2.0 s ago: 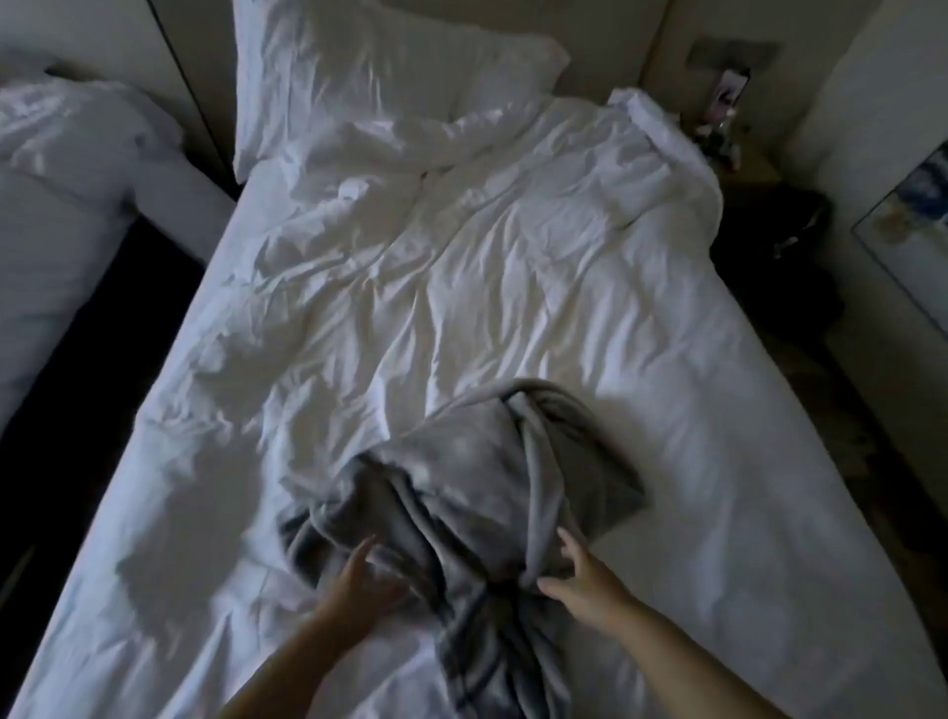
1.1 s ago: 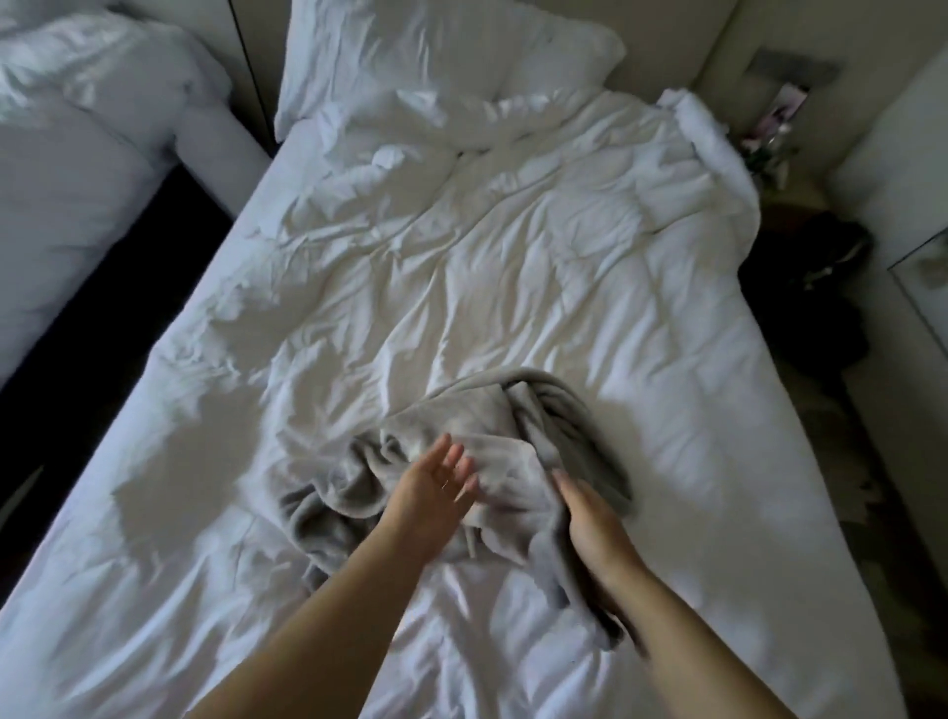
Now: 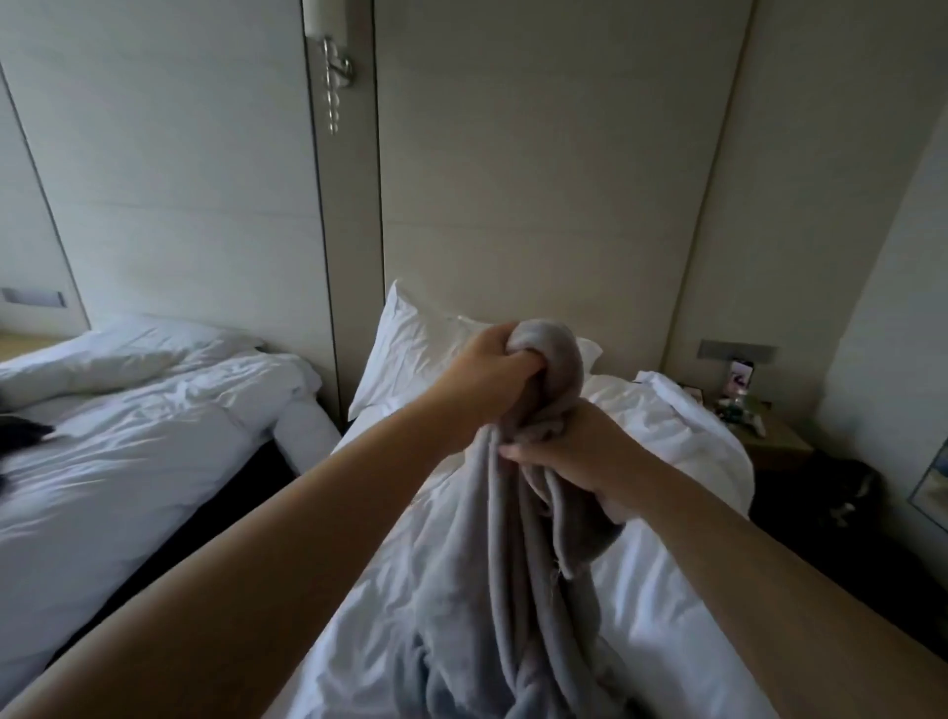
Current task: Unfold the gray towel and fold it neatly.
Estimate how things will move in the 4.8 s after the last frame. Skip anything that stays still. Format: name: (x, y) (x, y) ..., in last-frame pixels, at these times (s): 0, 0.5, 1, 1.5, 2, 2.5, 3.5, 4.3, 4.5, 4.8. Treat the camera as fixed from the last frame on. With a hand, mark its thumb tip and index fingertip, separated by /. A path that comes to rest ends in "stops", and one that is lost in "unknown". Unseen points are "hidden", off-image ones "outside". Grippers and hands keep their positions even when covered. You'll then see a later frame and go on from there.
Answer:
gray towel: (511, 556) (577, 559) (554, 590) outside outside outside (548, 312) (514, 432) (502, 517) (457, 610)
left hand: (535, 356)/(557, 353) (487, 592)/(480, 580) (438, 558)/(429, 538) (381, 652)/(396, 647) outside outside (518, 269)/(485, 225) (391, 274)/(418, 275) (393, 429)/(413, 432) outside
right hand: (498, 456)/(513, 441) (670, 319)/(645, 303) (705, 422)/(697, 411) (650, 589)/(642, 599) outside outside (691, 213)/(713, 198) (718, 298)/(707, 318) (642, 477)/(646, 493) outside

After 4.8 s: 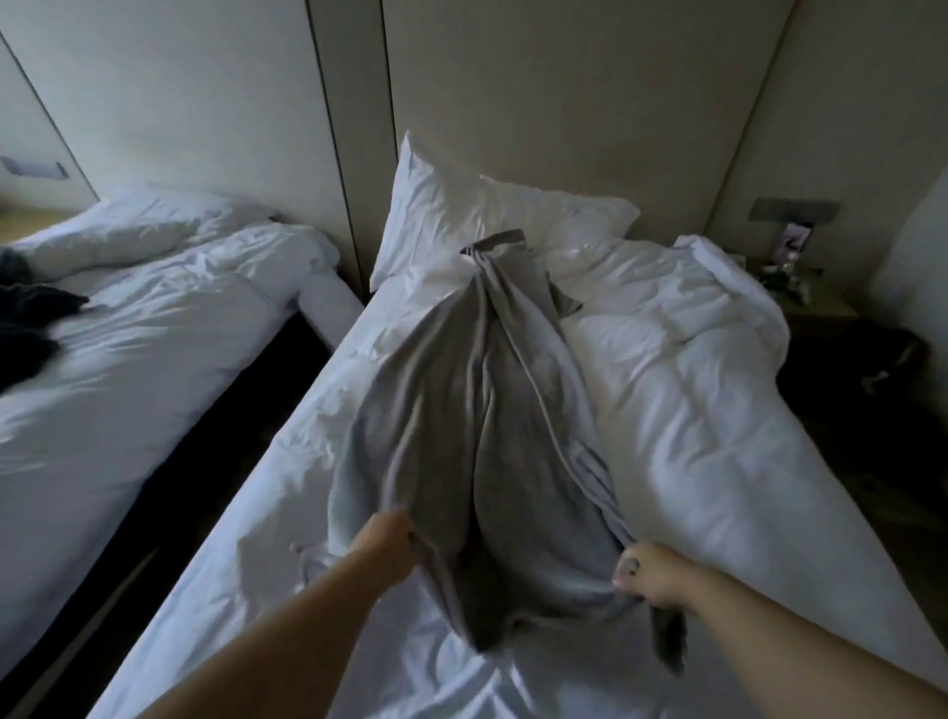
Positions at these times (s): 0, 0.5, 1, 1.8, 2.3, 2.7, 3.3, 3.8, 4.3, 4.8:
gray towel: (481, 452) (487, 471) (484, 469) (502, 443) (469, 374) (454, 353) (462, 344) (461, 353) (470, 346) (454, 408)
left hand: (413, 542)/(414, 546) (380, 669)/(373, 696) (353, 583)/(354, 572) (334, 399)/(348, 430) (366, 437)/(388, 428) (351, 415)/(378, 415) (369, 423)/(388, 449) (350, 428)/(382, 435) (367, 369)/(400, 394) (212, 360)/(228, 365)
right hand: (610, 584)/(620, 591) outside (657, 651)/(648, 635) (633, 407)/(647, 416) (358, 463)/(334, 437) (363, 408)/(353, 423) (372, 403)/(356, 397) (365, 420)/(341, 404) (399, 435)/(385, 379) (617, 531)/(616, 538)

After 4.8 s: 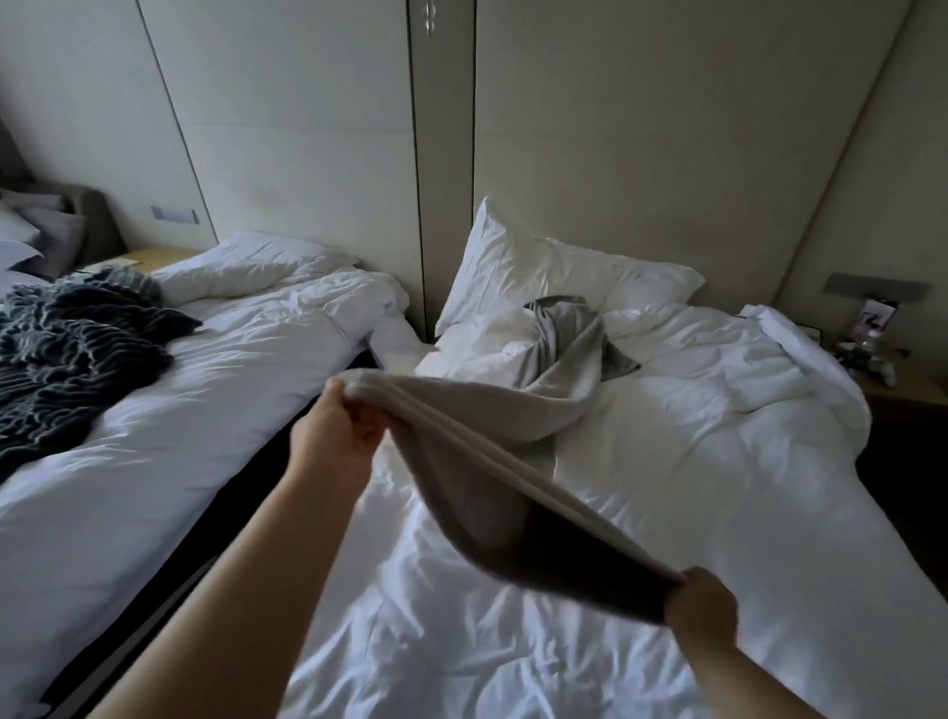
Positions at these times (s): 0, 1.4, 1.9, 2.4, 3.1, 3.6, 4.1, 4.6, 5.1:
gray towel: (518, 445) (624, 342) (655, 241) (693, 116) (636, 456) (572, 655) outside outside (595, 717)
left hand: (342, 375)/(355, 380) (395, 319)/(403, 323) unknown
right hand: (673, 584)/(671, 594) (873, 343)/(850, 333) unknown

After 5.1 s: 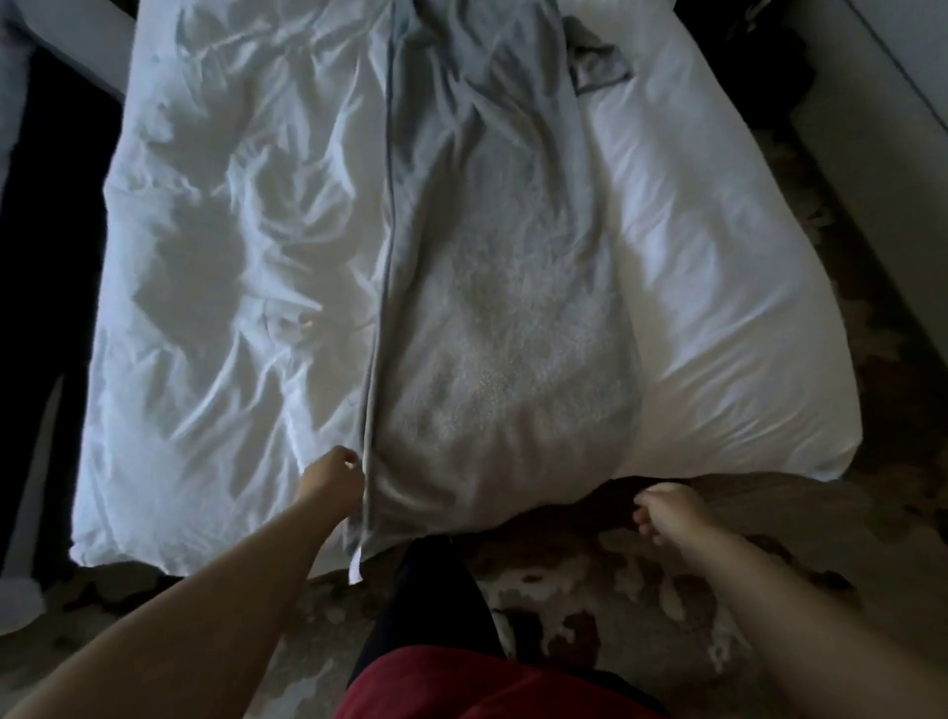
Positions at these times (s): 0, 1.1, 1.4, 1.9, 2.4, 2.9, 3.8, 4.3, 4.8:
gray towel: (496, 282) (492, 209) (498, 193) (521, 88) (574, 43) (604, 2) outside (542, 130) (545, 102)
left hand: (350, 469)/(354, 458) (403, 267)/(402, 287) (408, 217)/(409, 228) (345, 74)/(383, 98) outside outside outside (368, 163)/(377, 177) (437, 82)/(443, 122)
right hand: (639, 498)/(634, 509) (611, 290)/(612, 306) (597, 224)/(584, 240) (687, 64)/(654, 103) outside outside outside (697, 151)/(693, 157) (669, 42)/(651, 73)

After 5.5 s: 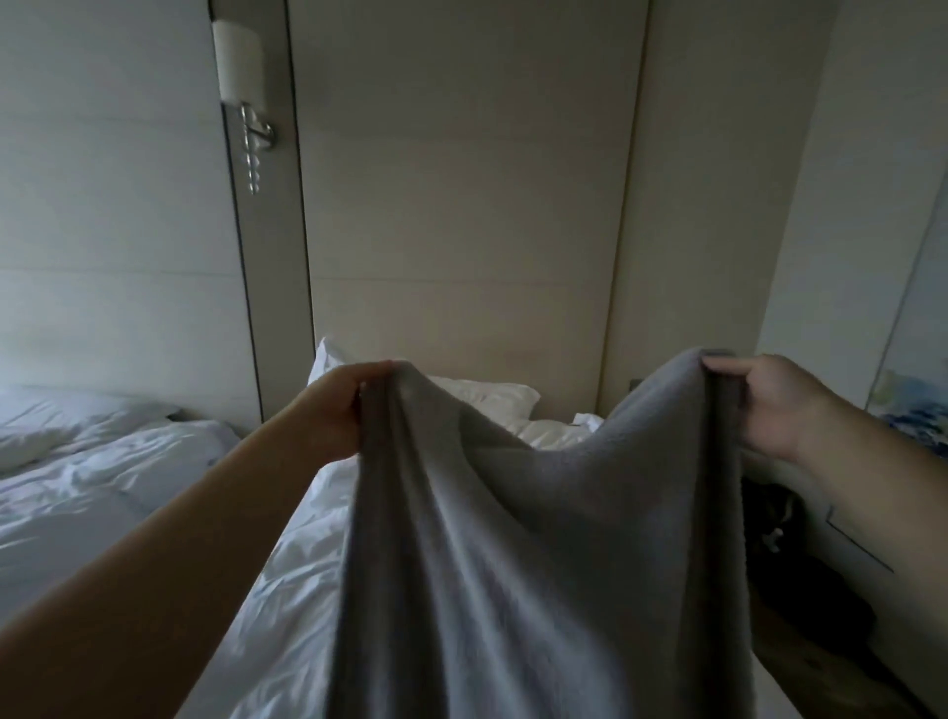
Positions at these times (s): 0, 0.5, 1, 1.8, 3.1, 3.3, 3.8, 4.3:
gray towel: (548, 563) (547, 519) (527, 605) outside (501, 647) (499, 690) (497, 708) outside
left hand: (403, 375)/(415, 389) (330, 371)/(331, 386) (357, 404)/(363, 390) outside (417, 592)/(399, 611) outside (390, 681)/(390, 693) outside
right hand: (694, 369)/(674, 372) (792, 336)/(796, 330) (671, 462)/(657, 456) outside (579, 622)/(595, 639) outside outside outside

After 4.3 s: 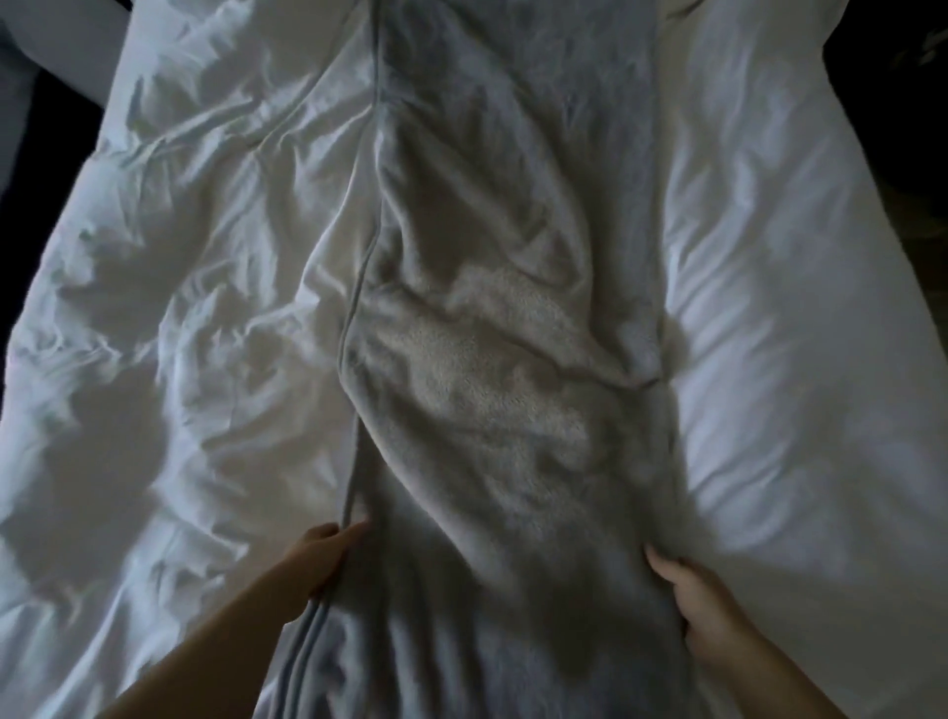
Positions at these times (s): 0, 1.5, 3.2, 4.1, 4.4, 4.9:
gray towel: (511, 385) (508, 353) (434, 706) outside hidden hidden
left hand: (371, 522)/(367, 546) (368, 379)/(351, 406) outside outside outside outside
right hand: (634, 550)/(624, 563) (653, 400)/(649, 415) outside outside unknown

